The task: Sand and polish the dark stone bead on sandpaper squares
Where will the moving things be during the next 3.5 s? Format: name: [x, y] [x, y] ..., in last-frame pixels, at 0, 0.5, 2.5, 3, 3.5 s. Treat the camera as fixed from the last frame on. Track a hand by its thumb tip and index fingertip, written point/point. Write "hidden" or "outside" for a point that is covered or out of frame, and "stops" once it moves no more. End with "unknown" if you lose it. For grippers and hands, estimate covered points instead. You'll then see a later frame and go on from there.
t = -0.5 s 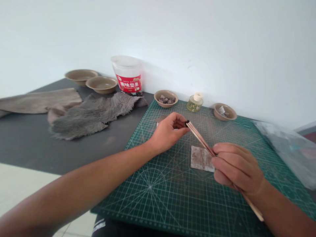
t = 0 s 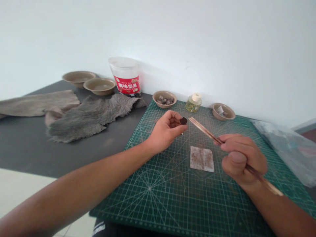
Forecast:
bunch of wooden reed sticks: [231, 153] [237, 157] hidden hidden [234, 157]
left hand: [189, 129]/[180, 121] [188, 128]/[185, 122] [187, 126]/[180, 123] [187, 126]/[180, 123] [184, 125]/[188, 124]
right hand: [230, 153]/[223, 150] [252, 170]/[233, 160] unknown

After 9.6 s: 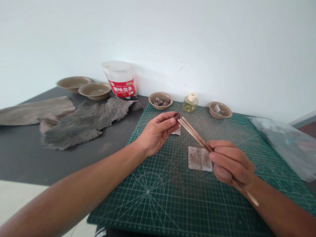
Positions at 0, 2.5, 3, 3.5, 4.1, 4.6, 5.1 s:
dark stone bead: [177, 117] [180, 121] [179, 120] [180, 121] [190, 134] [190, 134] [188, 130]
bunch of wooden reed sticks: [215, 157] [220, 155] [217, 156] [213, 156] [222, 87] [207, 82] [204, 83]
left hand: [176, 121]/[176, 115] [178, 125]/[180, 119] [178, 124]/[179, 118] [179, 125]/[180, 119] [191, 140]/[191, 134] [190, 140]/[191, 134] [188, 135]/[188, 130]
right hand: [215, 165]/[209, 161] [221, 167]/[213, 160] unknown

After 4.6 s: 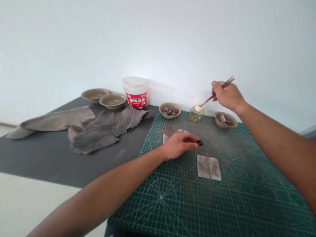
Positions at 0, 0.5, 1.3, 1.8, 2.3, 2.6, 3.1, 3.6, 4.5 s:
dark stone bead: [200, 143] [198, 139] [203, 146] [207, 154] [209, 154] [209, 154] [209, 153] [217, 155] hidden
bunch of wooden reed sticks: [214, 95] [211, 96] [208, 101] stops
fluffy gray frayed rag: [107, 129] [107, 129] [107, 129] [107, 129] [107, 129] [107, 129] [107, 129] [171, 126] [187, 149]
left hand: [200, 148]/[200, 143] [198, 143]/[198, 139] [203, 151]/[203, 145] [204, 158]/[209, 153] [206, 158]/[209, 152] [206, 157]/[208, 151] [150, 118]/[149, 111] [174, 110]/[175, 115] [209, 153]/[210, 146]
right hand: [212, 81]/[212, 94] [218, 87]/[223, 83] [212, 145]/[206, 145] [212, 151]/[206, 152] [215, 154]/[211, 152] [214, 153]/[212, 151] [215, 152]/[213, 150] [223, 158]/[226, 156] [209, 159]/[214, 152]

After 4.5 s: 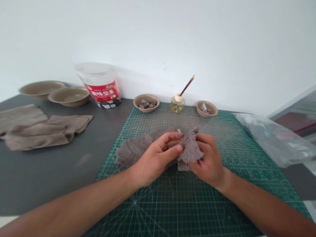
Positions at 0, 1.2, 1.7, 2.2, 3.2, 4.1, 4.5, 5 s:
fluffy gray frayed rag: [160, 146] [128, 118] hidden hidden [165, 177] [165, 169] [168, 169] [169, 171]
brown sandpaper square: [146, 127] [146, 127] [169, 129] [169, 129] stops
white sandpaper square: [141, 138] [141, 138] [162, 138] [161, 136] [159, 131] stops
small white sandpaper square: hidden [181, 140] [180, 129] [180, 120] stops
left hand: [183, 148]/[186, 139] [91, 83]/[127, 86] unknown
right hand: [185, 153]/[188, 146] [185, 153]/[181, 142] [173, 152]/[168, 145] [191, 134]/[185, 126] [180, 159]/[182, 150] [182, 165]/[181, 154] [183, 157]/[183, 148] [185, 156]/[183, 145]

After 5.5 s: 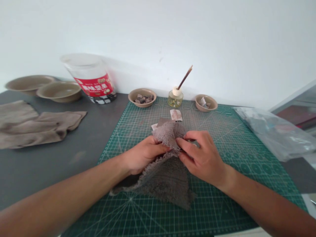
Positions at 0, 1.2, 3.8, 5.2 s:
dark stone bead: hidden hidden [196, 130] [189, 137]
fluffy gray frayed rag: [164, 170] [163, 158] [30, 153] [30, 153]
right hand: [180, 151]/[176, 142] [181, 161]/[182, 153] [199, 127]/[189, 133] [190, 139]/[185, 139]

